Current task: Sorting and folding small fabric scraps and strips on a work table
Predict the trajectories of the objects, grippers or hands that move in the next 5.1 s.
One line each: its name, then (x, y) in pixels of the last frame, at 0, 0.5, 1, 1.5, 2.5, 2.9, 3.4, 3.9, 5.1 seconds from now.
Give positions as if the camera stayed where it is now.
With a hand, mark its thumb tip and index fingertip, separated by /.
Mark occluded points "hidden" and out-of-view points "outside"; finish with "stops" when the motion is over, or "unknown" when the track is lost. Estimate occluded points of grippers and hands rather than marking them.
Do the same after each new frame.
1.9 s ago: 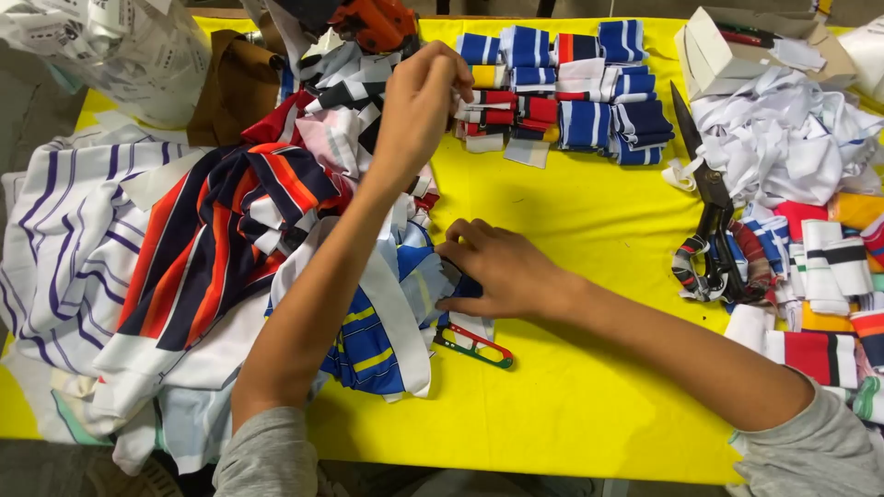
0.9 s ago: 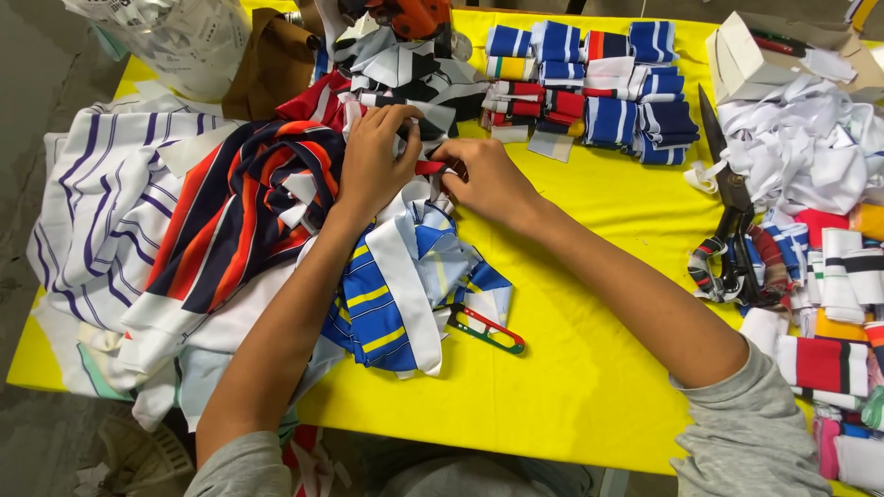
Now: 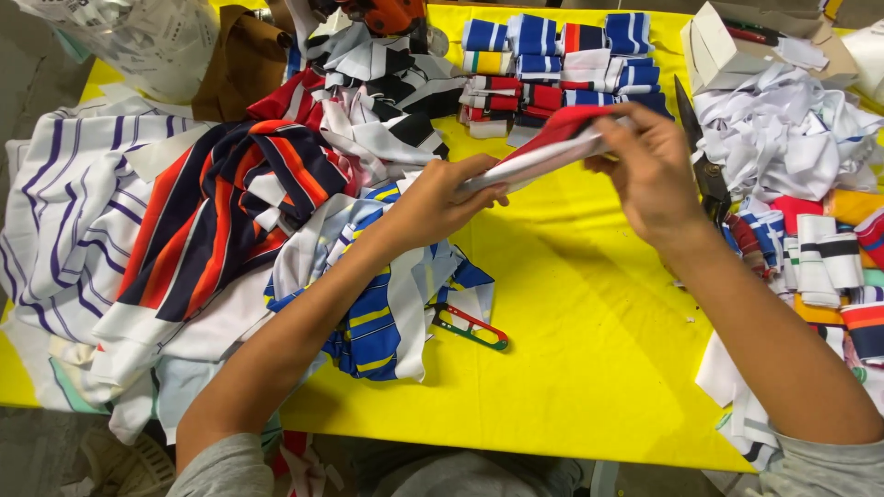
red, black and white fabric strip: (555, 144) (586, 182) (602, 169) (585, 181) (595, 180) (587, 186) (596, 164) (598, 180) (551, 195)
left hand: (504, 196)/(514, 173) (524, 195)/(539, 190) (561, 146)/(583, 161) (545, 179)/(550, 200) (519, 170)/(532, 170) (520, 162)/(539, 161) (538, 175)/(563, 186) (503, 152)/(524, 164) (568, 200)/(567, 220)
right hand: (602, 125)/(592, 115) (657, 158)/(635, 180) (640, 156)/(634, 139) (650, 167)/(663, 104) (653, 161)/(665, 148) (626, 231)/(621, 225) (703, 138)/(689, 139) (713, 127)/(689, 188) (563, 229)/(572, 226)

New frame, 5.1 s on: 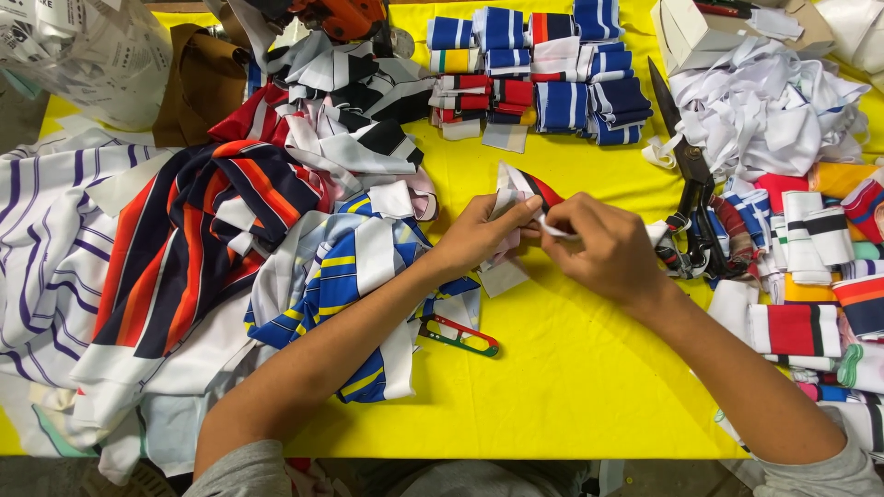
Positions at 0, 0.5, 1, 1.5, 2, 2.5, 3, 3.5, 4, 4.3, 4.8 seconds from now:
red, black and white fabric strip: (526, 195) (521, 194) (517, 194) (519, 182) (507, 171) (507, 181) (504, 186) (514, 185) (472, 133) (476, 178) (487, 189)
left hand: (542, 201)/(544, 220) (522, 188)/(518, 190) (519, 185)/(504, 172) (477, 165)/(443, 161) (460, 159)/(433, 152) (455, 159)/(427, 151) (450, 157)/(419, 150) (470, 160)/(435, 154) (488, 178)/(519, 172) (483, 173)/(516, 166) (493, 166)/(508, 136)
right hand: (541, 229)/(550, 226) (535, 219)/(563, 193) (545, 220)/(552, 232) (583, 228)/(574, 232) (602, 239)/(616, 225) (587, 230)/(585, 227) (594, 266)/(594, 244) (585, 208)/(574, 213) outside (520, 210)/(522, 184) (514, 253)/(511, 219)

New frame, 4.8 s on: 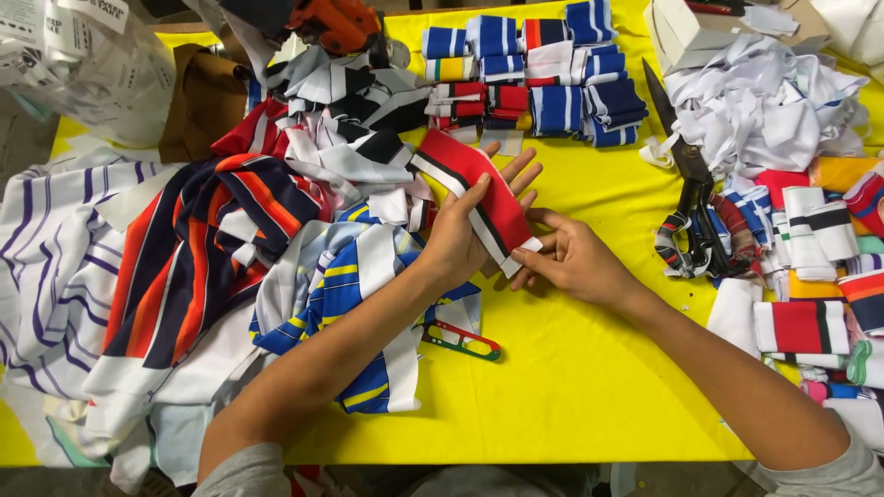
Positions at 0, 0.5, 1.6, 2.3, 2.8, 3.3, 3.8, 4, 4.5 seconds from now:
red, black and white fabric strip: (482, 193) (499, 211) (482, 204) (467, 194) (463, 190) (462, 185) (485, 173) (485, 170) (506, 185)
left hand: (487, 171)/(502, 141) (489, 167)/(519, 138) (441, 145)/(475, 132) (407, 141)/(452, 121) (404, 136)/(414, 106) (385, 131)/(407, 122) (408, 131)/(399, 132) (412, 131)/(395, 128) (409, 136)/(398, 111)
right hand: (511, 257)/(508, 222) (515, 270)/(499, 252) (523, 244)/(519, 225) (526, 238)/(528, 247) (527, 245)/(535, 252) (530, 247)/(533, 211) (592, 198)/(603, 188) (600, 197)/(602, 198) (629, 191)/(618, 205)

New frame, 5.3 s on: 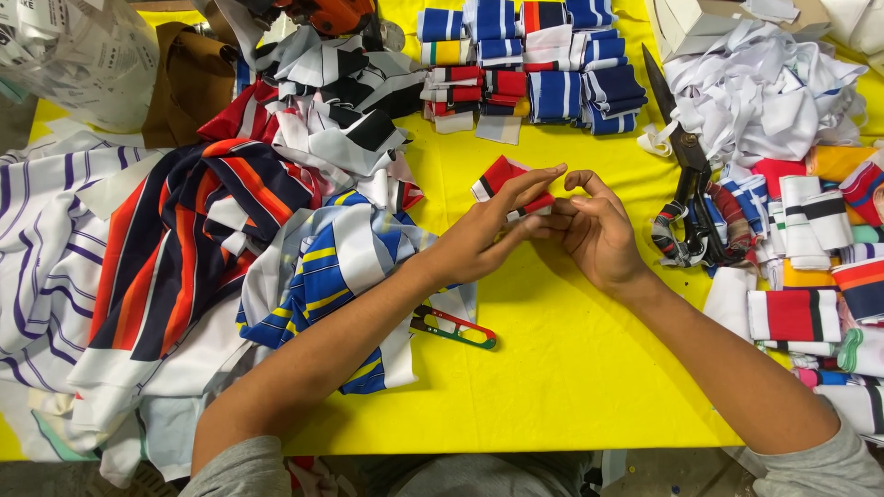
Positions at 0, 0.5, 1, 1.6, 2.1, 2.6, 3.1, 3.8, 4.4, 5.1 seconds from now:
red, black and white fabric strip: (511, 186) (507, 178) (503, 177) (513, 201) (483, 187) (484, 194) (527, 220) (532, 214) (502, 193) (502, 191)
left hand: (537, 223)/(557, 169) (514, 223)/(559, 196) (526, 221)/(563, 199) (497, 178)/(501, 131) (439, 139)/(439, 114) (439, 138)/(441, 118) (519, 211)/(536, 171) (515, 240)/(544, 181) (490, 187)/(502, 135) (497, 179)/(505, 130)
right hand: (582, 201)/(573, 189) (579, 212)/(552, 168) (569, 221)/(554, 173) (516, 235)/(547, 214) (519, 245)/(505, 240) (530, 232)/(510, 247) (551, 220)/(544, 222) (541, 221)/(571, 199) (531, 217)/(546, 208) (529, 227)/(511, 217)

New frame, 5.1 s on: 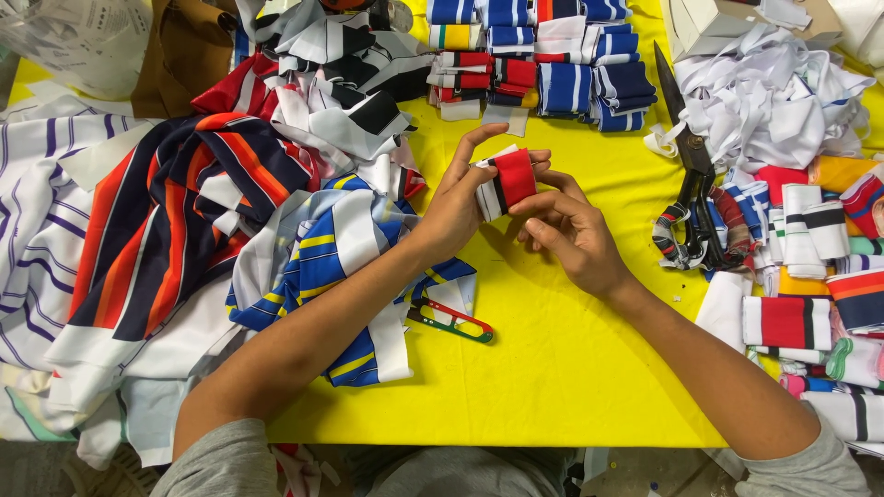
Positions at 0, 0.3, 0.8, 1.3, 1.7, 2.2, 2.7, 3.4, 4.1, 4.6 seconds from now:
red, black and white fabric strip: (507, 182) (515, 190) (522, 195) (534, 207) (535, 199) (557, 164) (563, 31) (555, 36) stops
left hand: (503, 170)/(515, 119) (503, 179)/(520, 129) (511, 188)/(534, 139) (530, 220)/(558, 173) (535, 205)/(533, 146) (530, 187)/(525, 187) (524, 187)/(526, 187) (526, 193)/(528, 190) (482, 149)/(481, 129) (460, 148)/(436, 92)
right hand: (533, 221)/(514, 210) (535, 221)/(513, 210) (548, 213)/(531, 192) (556, 205)/(554, 180) (546, 200)/(549, 174) (561, 165)/(567, 152) (571, 21)/(581, 10) (558, 39)/(557, 21) (487, 76)/(481, 44) (459, 129)/(456, 73)

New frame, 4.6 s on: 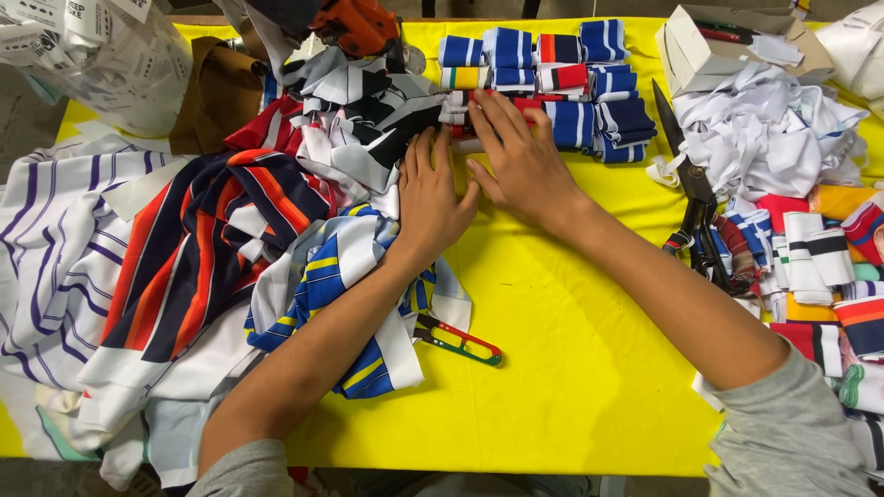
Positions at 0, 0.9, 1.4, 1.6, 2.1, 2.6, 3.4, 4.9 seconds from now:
red, black and white fabric strip: hidden hidden hidden hidden hidden (475, 229) (620, 251) (507, 244)
black and white fabric scraps: (376, 117) (366, 109) (366, 109) (366, 109) (357, 97) (359, 105) (379, 107) (379, 107)
blue fabric with yellow stripes: (352, 295) (352, 295) (360, 318) (365, 318) (361, 305) stops
pale blue-white fabric strip: hidden hidden hidden hidden hidden (437, 201) (479, 211) hidden
left hand: (470, 181)/(448, 130) (423, 207)/(412, 160) (478, 241)/(463, 216) (440, 247)/(441, 218) (401, 180)/(393, 149) (389, 145)/(388, 102) (591, 325)/(584, 340) (440, 146)/(460, 149)
right hand: (470, 164)/(467, 114) (428, 275)/(433, 242) (468, 241)/(472, 234) (481, 248)/(481, 242) (417, 199)/(412, 181) (527, 237)/(517, 229) (659, 174)/(656, 171) (545, 273)/(544, 271)

